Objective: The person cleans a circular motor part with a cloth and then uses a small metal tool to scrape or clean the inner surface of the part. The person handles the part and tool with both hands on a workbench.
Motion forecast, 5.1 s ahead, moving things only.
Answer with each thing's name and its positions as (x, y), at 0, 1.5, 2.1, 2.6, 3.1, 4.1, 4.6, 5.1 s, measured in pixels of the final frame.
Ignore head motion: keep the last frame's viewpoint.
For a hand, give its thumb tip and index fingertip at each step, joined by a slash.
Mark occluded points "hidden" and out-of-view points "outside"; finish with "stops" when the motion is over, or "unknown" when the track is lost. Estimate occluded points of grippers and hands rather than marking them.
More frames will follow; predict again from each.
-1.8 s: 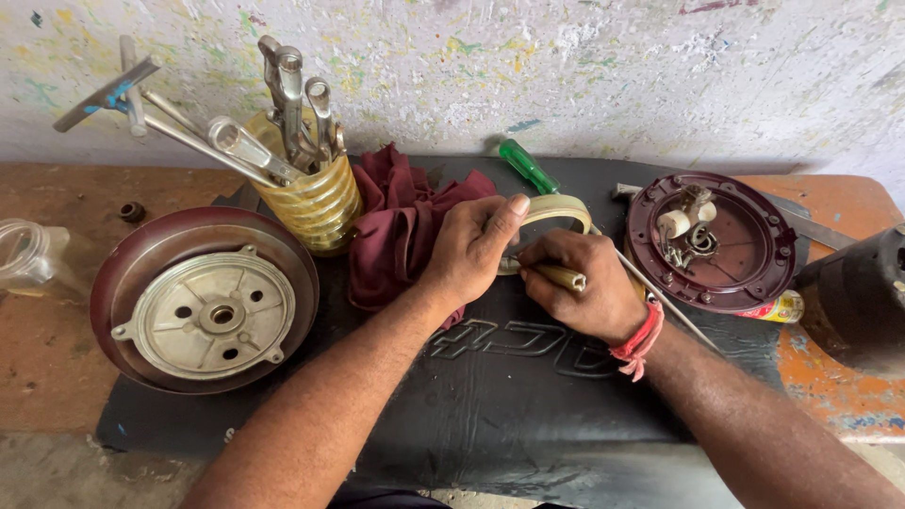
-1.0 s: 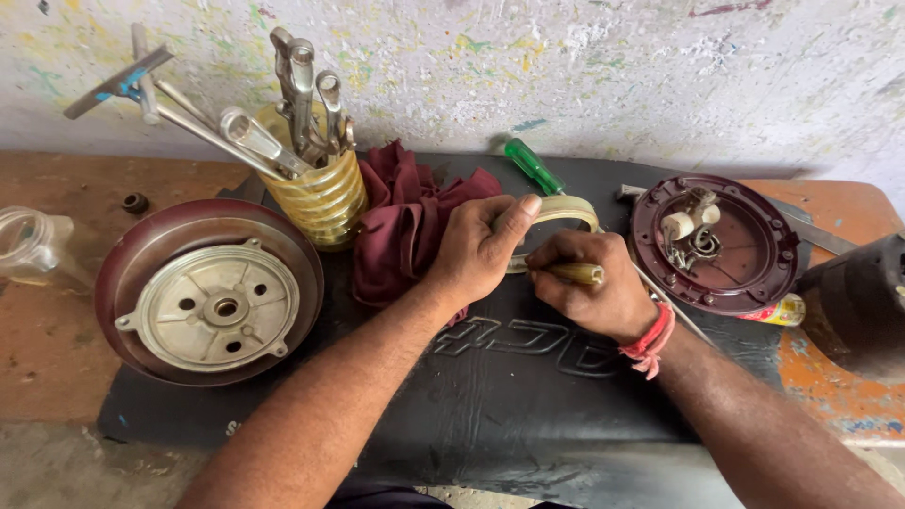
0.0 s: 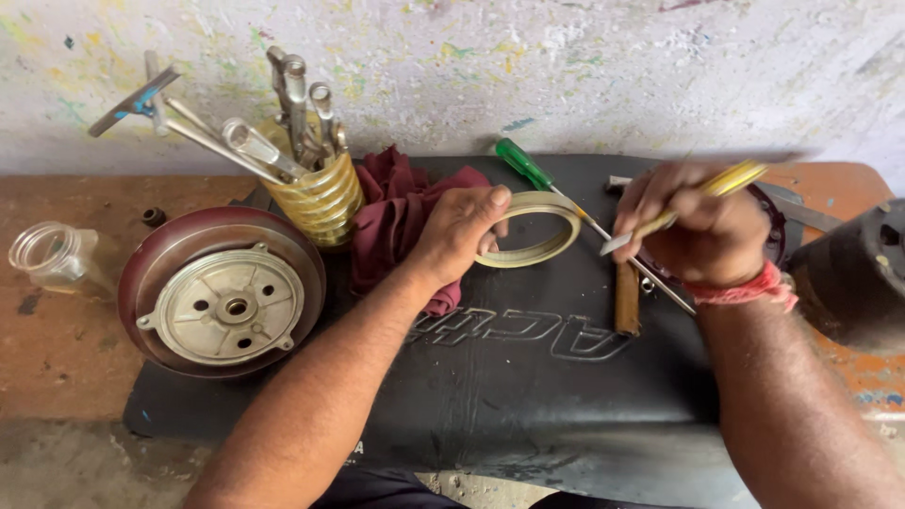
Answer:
cream circular motor ring: (527, 229) (528, 227) (523, 229) (522, 228) (530, 220) (517, 214) (502, 217) (502, 220)
yellow-handled scraper knife: (684, 206) (588, 247) (585, 248) (585, 247) (605, 208) (542, 256) (538, 249) (534, 256)
left hand: (498, 195)/(501, 231) (504, 311)/(513, 262) (490, 307)/(487, 244) (523, 305)/(531, 272) (504, 216)/(504, 200) (500, 183)/(499, 219) (476, 187)/(487, 227) (478, 190)/(495, 226)
right hand: (670, 202)/(643, 213) (550, 234)/(534, 196) (548, 234)/(532, 197) (547, 234)/(528, 198) (578, 201)/(570, 169) (509, 274)/(517, 251) (516, 260)/(517, 242) (508, 265)/(511, 252)

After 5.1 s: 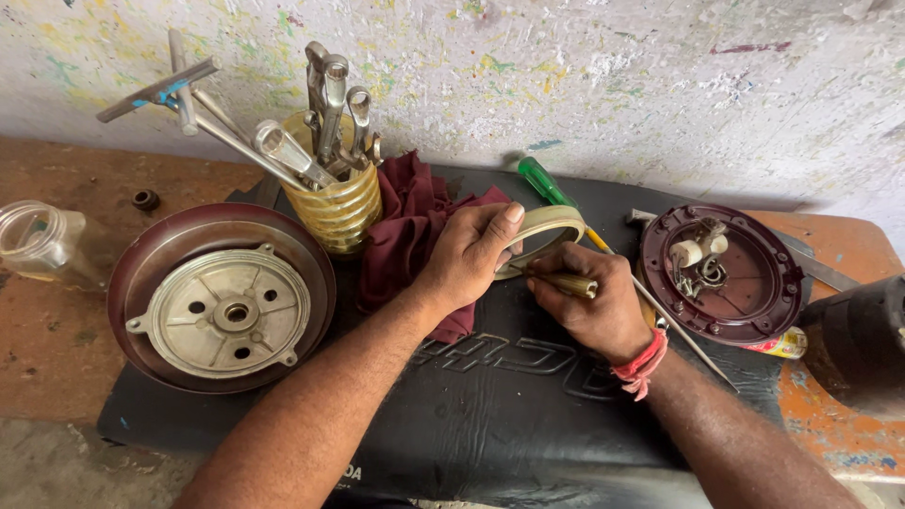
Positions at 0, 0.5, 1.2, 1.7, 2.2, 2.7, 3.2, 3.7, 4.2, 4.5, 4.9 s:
left hand: (515, 209)/(523, 247) (515, 209)/(518, 249) (515, 211)/(514, 251) (514, 210)/(516, 249) (512, 210)/(515, 248) (511, 210)/(516, 250) (514, 211)/(518, 249) (512, 210)/(521, 229) (515, 210)/(530, 224) stops

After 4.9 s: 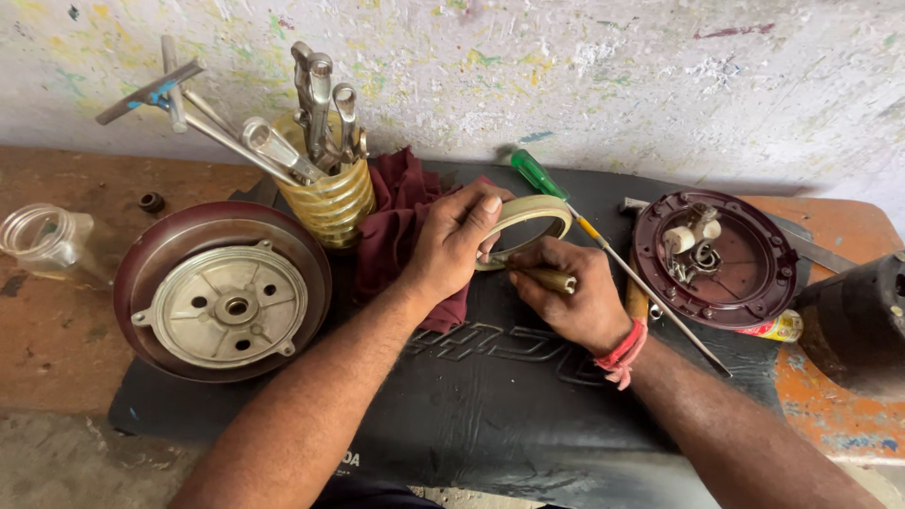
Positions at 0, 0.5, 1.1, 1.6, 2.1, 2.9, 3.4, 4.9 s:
yellow-handled scraper knife: (542, 276) (544, 280) (573, 268) (564, 273) (551, 277) (543, 271) (548, 278) (550, 277)
left hand: (493, 199)/(512, 211) (493, 198)/(512, 210) (503, 209)/(513, 216) stops
right hand: (512, 279)/(517, 264) (513, 279)/(516, 265) (534, 275)/(534, 261) (532, 279)/(532, 262) (523, 284)/(518, 267) stops

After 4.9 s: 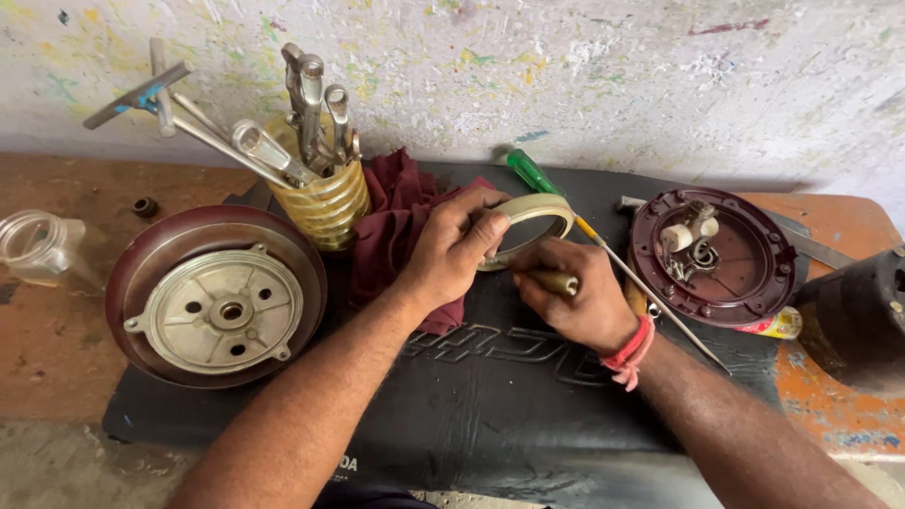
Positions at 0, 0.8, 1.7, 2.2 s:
left hand: (501, 216)/(512, 212) (509, 222)/(516, 225) stops

